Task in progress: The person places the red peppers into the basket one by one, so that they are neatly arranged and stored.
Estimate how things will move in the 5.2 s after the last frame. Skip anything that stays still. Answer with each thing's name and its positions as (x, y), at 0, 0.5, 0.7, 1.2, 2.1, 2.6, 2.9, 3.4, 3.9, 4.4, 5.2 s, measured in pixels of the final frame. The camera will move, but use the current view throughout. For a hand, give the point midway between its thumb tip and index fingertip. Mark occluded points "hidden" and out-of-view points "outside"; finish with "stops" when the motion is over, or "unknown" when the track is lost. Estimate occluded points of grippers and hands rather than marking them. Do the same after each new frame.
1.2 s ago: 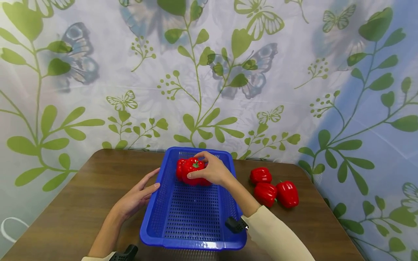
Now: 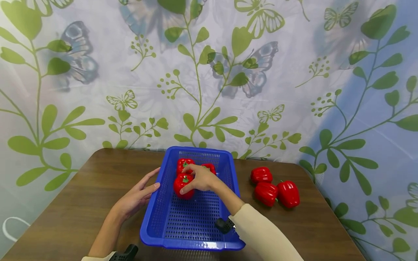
right hand: (184, 182) (183, 185) (183, 186) (183, 185) (191, 176) (206, 165) (218, 160) (241, 160) (261, 161) (277, 166) (290, 176)

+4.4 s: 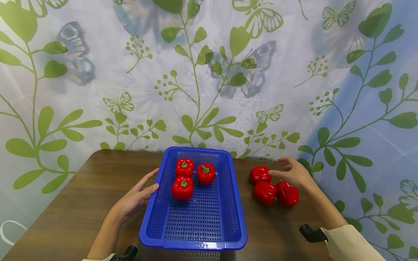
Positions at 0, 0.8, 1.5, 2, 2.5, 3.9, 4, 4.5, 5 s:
red bell pepper: (287, 194) (287, 194) (287, 193) (288, 193) (293, 187) (265, 166) (263, 166) (246, 166) (230, 174)
right hand: (278, 167) (291, 176) (292, 182) (291, 183) (296, 179) (265, 161) (262, 160) (247, 161) (229, 169)

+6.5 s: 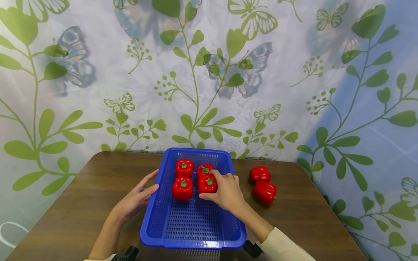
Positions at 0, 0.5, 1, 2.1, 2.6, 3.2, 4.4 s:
right hand: (207, 185) (207, 188) (208, 189) (212, 189) (212, 188) (213, 181) (251, 172)

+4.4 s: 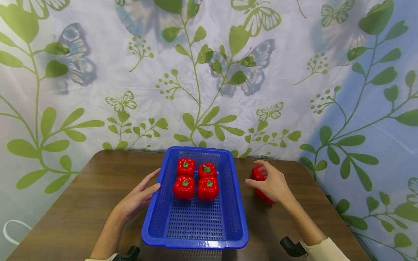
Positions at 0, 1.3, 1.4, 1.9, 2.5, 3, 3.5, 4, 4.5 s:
red bell pepper: (266, 194) (266, 194) (266, 194) (266, 190) (266, 190) (267, 190) (266, 188) (262, 186) (263, 179)
right hand: (254, 172) (274, 192) (274, 192) (274, 192) (275, 190) (273, 187) (269, 185) (263, 183) (264, 174)

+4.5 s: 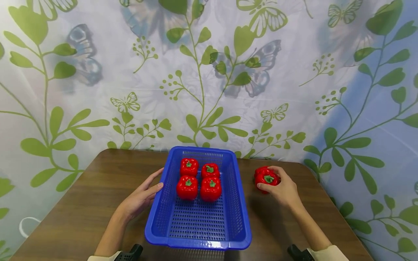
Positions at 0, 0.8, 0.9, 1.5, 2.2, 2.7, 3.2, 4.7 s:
red bell pepper: (267, 181) (248, 163) (245, 162) (218, 166) (191, 186) (185, 195) (185, 196) (184, 214)
right hand: (268, 175) (247, 159) (243, 158) (215, 165) (189, 183) (181, 192) (181, 195) (180, 216)

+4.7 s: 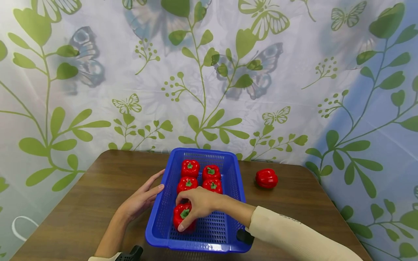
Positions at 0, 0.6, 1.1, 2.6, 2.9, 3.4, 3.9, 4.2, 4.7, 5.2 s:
right hand: (180, 218) (183, 219) (189, 221) (195, 199) (209, 186) (234, 175) (255, 165) (265, 167) (277, 169) (279, 172)

